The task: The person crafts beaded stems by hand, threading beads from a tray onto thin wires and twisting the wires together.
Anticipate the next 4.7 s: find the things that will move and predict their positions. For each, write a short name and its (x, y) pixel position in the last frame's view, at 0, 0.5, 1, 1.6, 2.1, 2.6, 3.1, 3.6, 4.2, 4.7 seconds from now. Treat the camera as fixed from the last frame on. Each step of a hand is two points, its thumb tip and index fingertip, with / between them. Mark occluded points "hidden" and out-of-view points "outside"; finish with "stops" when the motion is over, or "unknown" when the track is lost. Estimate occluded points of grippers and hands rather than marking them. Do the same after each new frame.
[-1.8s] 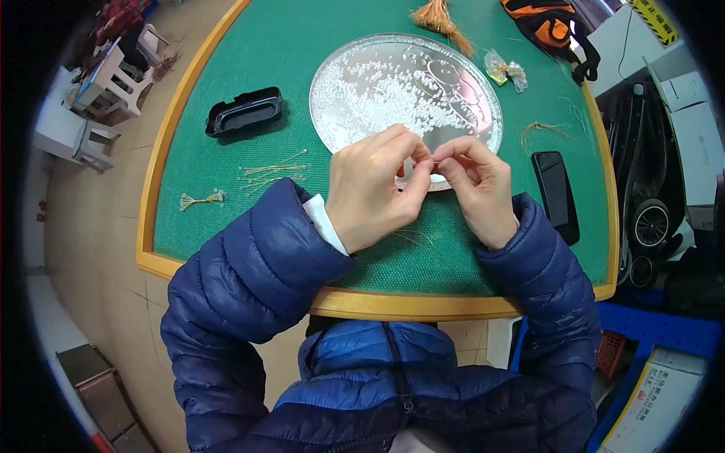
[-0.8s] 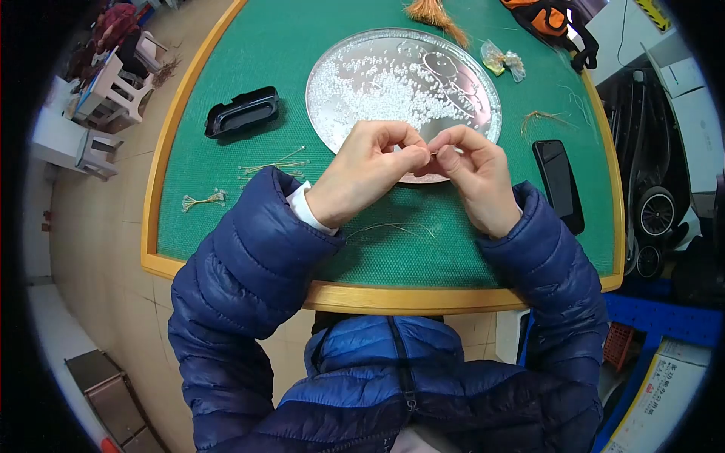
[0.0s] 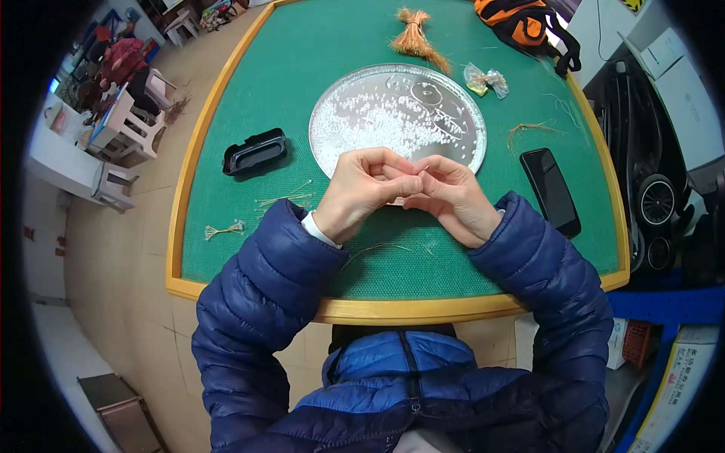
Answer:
thin gold wire with bead tips: (420, 177) (418, 159) (395, 183) (420, 179) (416, 174) (416, 159) (422, 164) (424, 176) (430, 183) (423, 178)
left hand: (417, 186)/(413, 177) (396, 156)/(403, 162) (400, 172)/(406, 174) (413, 179)/(415, 180) (411, 176)/(411, 180) (406, 171)/(405, 175) (409, 171)/(408, 173) (419, 179)/(424, 178) (427, 190)/(431, 191) (420, 185)/(425, 184)
right hand: (420, 178)/(414, 171) (440, 153)/(434, 147) (446, 146)/(443, 139) (443, 150)/(438, 139) (442, 151)/(438, 139) (440, 164)/(432, 155) (442, 166)/(434, 160) (435, 163)/(434, 138) (431, 174)/(423, 151) (433, 172)/(434, 148)

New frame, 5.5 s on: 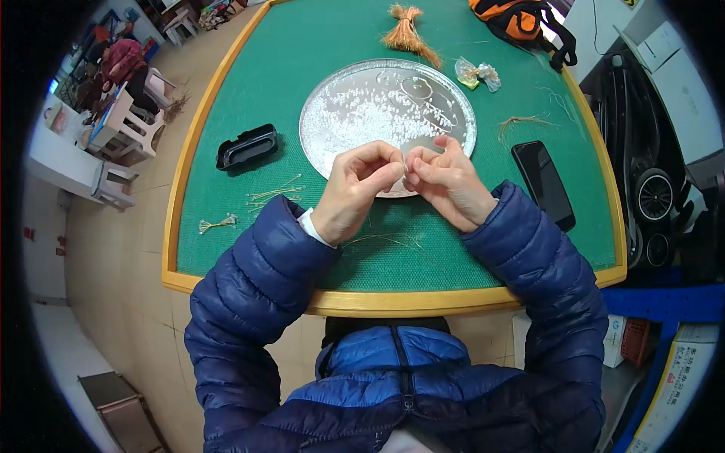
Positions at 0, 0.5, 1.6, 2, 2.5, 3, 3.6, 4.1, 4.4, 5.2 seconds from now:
thin gold wire with bead tips: (406, 168) (415, 180) (413, 169) (416, 136) (398, 153) (385, 150) (387, 144) (408, 171) stops
small white bead: hidden hidden hidden hidden hidden (455, 131) (437, 132) (417, 169) stops
left hand: (399, 169)/(404, 169) (408, 182)/(413, 182) (396, 175)/(398, 175) (373, 141)/(383, 135) (364, 129)/(379, 117) (367, 146)/(375, 147) (375, 156)/(379, 152) (392, 185)/(394, 179) (396, 194)/(398, 184) (397, 195)/(400, 184)
right hand: (417, 165)/(427, 139) (432, 171)/(412, 148) (429, 155)/(428, 177) (434, 143)/(431, 166) (419, 156)/(417, 184) (460, 137)/(459, 132) (441, 139)/(441, 135) (420, 170)/(416, 168) stops

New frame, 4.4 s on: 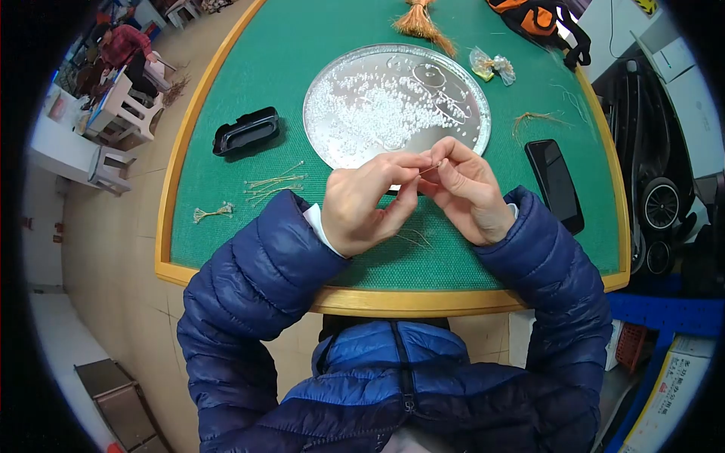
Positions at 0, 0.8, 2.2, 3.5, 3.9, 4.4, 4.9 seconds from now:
thin gold wire with bead tips: (428, 170) (428, 170) (422, 163) (429, 158) (428, 153) (423, 154) (427, 148)
left hand: (409, 190)/(414, 179) (410, 190)/(415, 179) (411, 155)/(417, 152) (409, 176)/(418, 170) (406, 166)/(413, 160) stops
right hand: (439, 166)/(433, 162) (442, 167)/(435, 158) (450, 143)/(444, 135) (454, 138)/(452, 125) (451, 142)/(447, 130) (450, 153)/(443, 144) (451, 153)/(443, 147)

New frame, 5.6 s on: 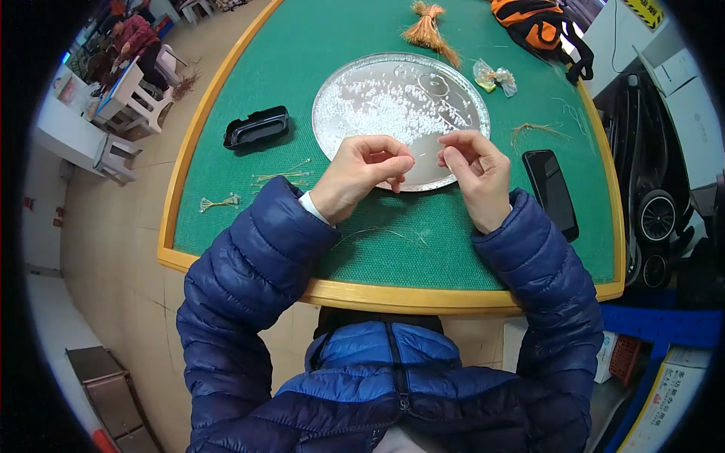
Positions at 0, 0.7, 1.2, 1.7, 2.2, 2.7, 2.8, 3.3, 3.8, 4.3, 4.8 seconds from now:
thin gold wire with bead tips: (426, 154) (427, 161) (425, 161) (427, 178) (423, 161) (430, 173) (424, 166) (427, 170) (430, 168) stops
right hand: (447, 157)/(441, 143) (450, 154)/(452, 124) (436, 163)/(461, 123) (440, 166)/(449, 143) (444, 147)/(462, 117) (455, 171)/(449, 136) (444, 153)/(455, 124) (443, 156)/(461, 132) (450, 159)/(467, 139) (457, 152)/(472, 132) (451, 159)/(468, 136)

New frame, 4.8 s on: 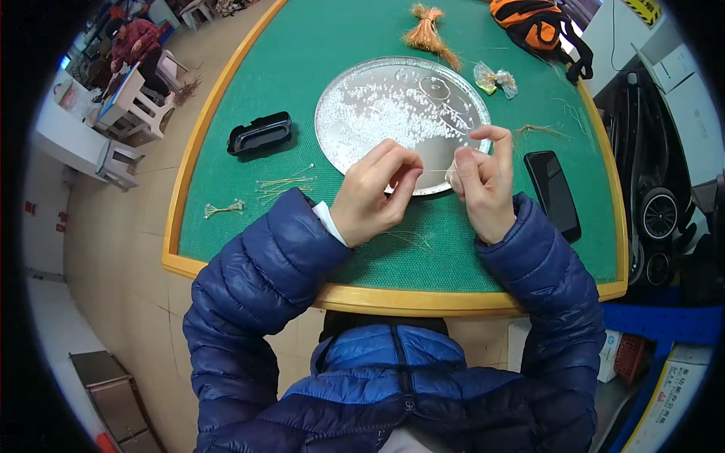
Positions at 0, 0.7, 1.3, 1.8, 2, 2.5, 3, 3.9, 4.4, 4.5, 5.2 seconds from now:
thin gold wire with bead tips: (435, 170) (425, 168) (412, 154) (285, 201) (274, 204) stops
thin gold wire: (392, 234) (392, 234) (392, 234) (392, 234) (392, 234) (396, 239) (407, 211) (432, 169) (412, 175) (396, 170) (430, 156)
left hand: (409, 176)/(417, 172) (399, 173)/(406, 168) (384, 157)/(386, 151) (274, 198)/(271, 193) (275, 197)/(268, 192) (371, 249)/(376, 226) (377, 258)/(362, 186) (419, 132)/(432, 126) (396, 115)/(414, 111) (392, 118)/(406, 110) (412, 167)/(420, 160)
right hand: (454, 163)/(470, 141) (445, 166)/(475, 147) (459, 149)/(468, 132) (461, 148)/(470, 130) (457, 151)/(457, 140) (418, 248)/(427, 237) (421, 230)/(430, 229) (435, 187)/(439, 189) (428, 194)/(429, 197) (427, 187)/(426, 187) (469, 150)/(470, 145)

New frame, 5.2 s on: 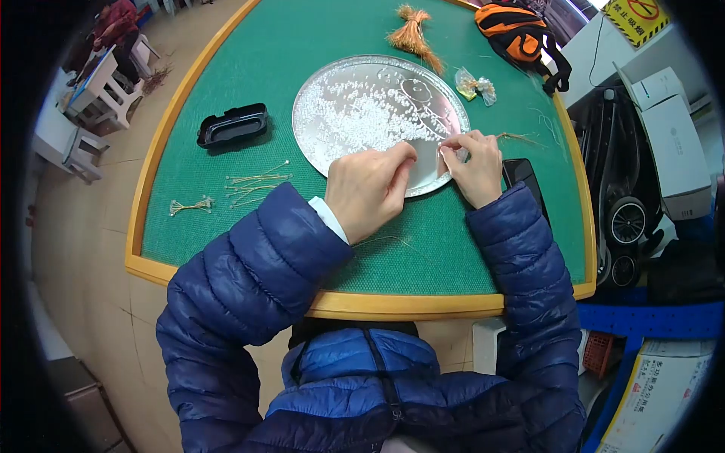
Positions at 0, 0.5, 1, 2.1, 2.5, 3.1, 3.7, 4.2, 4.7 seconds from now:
thin gold wire: (417, 159) (421, 162) (426, 170) (427, 167) (418, 146) (417, 165) (408, 185) (427, 167) (429, 161)
small white bead: (441, 146) (437, 163) (436, 167) (429, 166) hidden hidden hidden hidden hidden
left hand: (397, 169)/(407, 162) (400, 170)/(407, 162) (406, 178)/(415, 173) (409, 177)/(416, 170) (405, 151)/(410, 150) (415, 162)/(419, 166) (412, 171)/(415, 172) (420, 177)/(421, 179) (417, 175)/(418, 177)
right hand: (449, 154)/(450, 149) (438, 167)/(436, 154) (439, 171)/(433, 151) (429, 178)/(432, 157) (428, 166)/(433, 147) (421, 169)/(419, 159) (456, 144)/(453, 135) (449, 153)/(447, 138) (447, 159)/(444, 142)

